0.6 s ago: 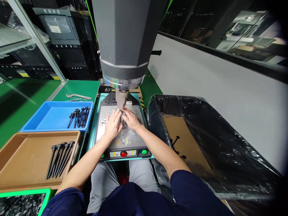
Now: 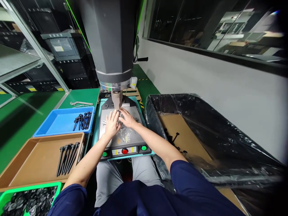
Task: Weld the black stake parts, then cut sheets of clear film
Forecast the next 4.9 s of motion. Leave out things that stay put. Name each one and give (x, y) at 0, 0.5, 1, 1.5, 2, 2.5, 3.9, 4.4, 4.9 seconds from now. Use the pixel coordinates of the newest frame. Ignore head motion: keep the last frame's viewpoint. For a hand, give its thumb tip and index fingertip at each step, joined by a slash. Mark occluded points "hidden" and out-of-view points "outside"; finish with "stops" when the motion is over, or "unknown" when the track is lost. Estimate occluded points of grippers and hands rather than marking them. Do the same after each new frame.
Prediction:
clear plastic film sheet: (126, 132) (126, 132) (126, 132) (126, 132) (126, 132) (126, 132) (125, 132) (124, 126) (129, 125)
left hand: (119, 124)/(119, 113) (117, 122)/(117, 111) (105, 136)/(99, 128) (104, 152)/(98, 145) (104, 154)/(98, 146) (103, 153)/(98, 146) (127, 129)/(125, 124) (124, 124)/(121, 117) (120, 121)/(116, 113)
right hand: (119, 118)/(118, 109) (118, 117)/(117, 108) (145, 134)/(145, 128) (145, 148)/(150, 142) (145, 148)/(150, 142) (145, 149)/(150, 142) (124, 156)/(120, 152) (120, 118)/(121, 111) (120, 112)/(120, 110)

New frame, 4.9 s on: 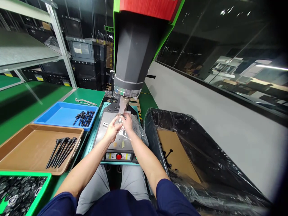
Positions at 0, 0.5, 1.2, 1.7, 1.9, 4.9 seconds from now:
clear plastic film sheet: (131, 128) (130, 127) (122, 124) stops
black plastic stake: (122, 119) (126, 123) (123, 146) (119, 148) (118, 147) (53, 149)
left hand: (123, 124)/(119, 116) (119, 120)/(115, 114) (108, 132)/(102, 125) (119, 151)/(118, 150) (117, 152)/(117, 151) (38, 177)/(32, 181)
right hand: (122, 116)/(123, 114) (125, 119)/(125, 119) (123, 147)/(123, 140) (116, 152)/(120, 145) (115, 152)/(115, 144) unknown

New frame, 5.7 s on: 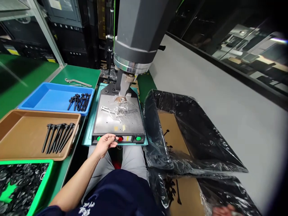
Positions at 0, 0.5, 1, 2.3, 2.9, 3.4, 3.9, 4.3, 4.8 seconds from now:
clear plastic film sheet: (122, 108) (122, 108) (122, 108) (122, 108) (124, 104) (128, 110) (127, 111) (129, 112) (130, 112)
black plastic stake: hidden (135, 147) (122, 141) (125, 139) (115, 121) (123, 101) (123, 101) stops
small black round cap: (116, 139) (113, 135) (121, 140) (125, 137) hidden hidden hidden hidden hidden
left hand: (116, 137)/(115, 137) (112, 136)/(111, 133) (120, 142)/(118, 138) (117, 106)/(112, 104) (121, 104)/(115, 95) (122, 107)/(115, 99) (121, 108)/(115, 100) (121, 111)/(114, 102) (124, 109)/(116, 101)

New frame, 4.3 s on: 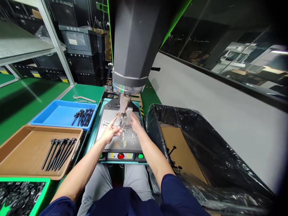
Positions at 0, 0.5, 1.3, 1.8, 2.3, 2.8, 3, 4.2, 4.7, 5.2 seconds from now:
left hand: (121, 127)/(115, 118) (125, 125)/(117, 116) (123, 125)/(115, 118) (119, 124)/(120, 119) (127, 123)/(126, 113) (126, 124)/(125, 115) (125, 124)/(125, 115) (97, 155)/(94, 147) (96, 155)/(93, 148) (108, 141)/(107, 135)
right hand: (130, 114)/(130, 112) (129, 118)/(128, 116) (129, 133)/(128, 126) (137, 151)/(133, 149) (136, 153)/(132, 152) (136, 153)/(133, 152) (138, 153)/(134, 151) (142, 156)/(147, 151) stops

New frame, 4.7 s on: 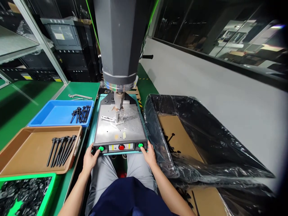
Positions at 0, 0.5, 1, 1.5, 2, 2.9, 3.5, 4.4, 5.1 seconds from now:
black plastic stake: (118, 115) (118, 115) (118, 115) (118, 115) (118, 111) (125, 137) (123, 148) (92, 160) (48, 151)
small black round cap: hidden hidden hidden hidden hidden hidden (124, 144) (97, 153) (52, 142)
left hand: (98, 149)/(94, 143) (107, 135)/(106, 129) (118, 119)/(115, 116) (121, 118)/(119, 113) (120, 116)/(115, 108) (117, 116)/(112, 110) (116, 144)/(115, 137) (99, 160)/(100, 159) (55, 150)/(53, 151)
right hand: (142, 147)/(146, 140) (142, 147)/(146, 141) (144, 148)/(145, 144) (115, 138)/(111, 133) (119, 109)/(119, 105) (125, 122)/(126, 125) (121, 148)/(123, 140) (111, 162)/(112, 141) (172, 167)/(165, 159)

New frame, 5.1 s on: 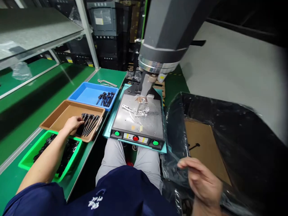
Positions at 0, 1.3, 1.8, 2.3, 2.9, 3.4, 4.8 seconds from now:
black plastic stake: hidden hidden hidden outside (133, 139) (137, 141) (135, 135)
small black round cap: hidden hidden (81, 141) (133, 136) (130, 133) (134, 134) (135, 132)
left hand: (83, 122)/(82, 123) (63, 147)/(61, 153) (80, 137)/(79, 138) (132, 136)/(130, 135) (128, 135)/(127, 132) (132, 134)/(131, 132) (139, 105)/(136, 104)

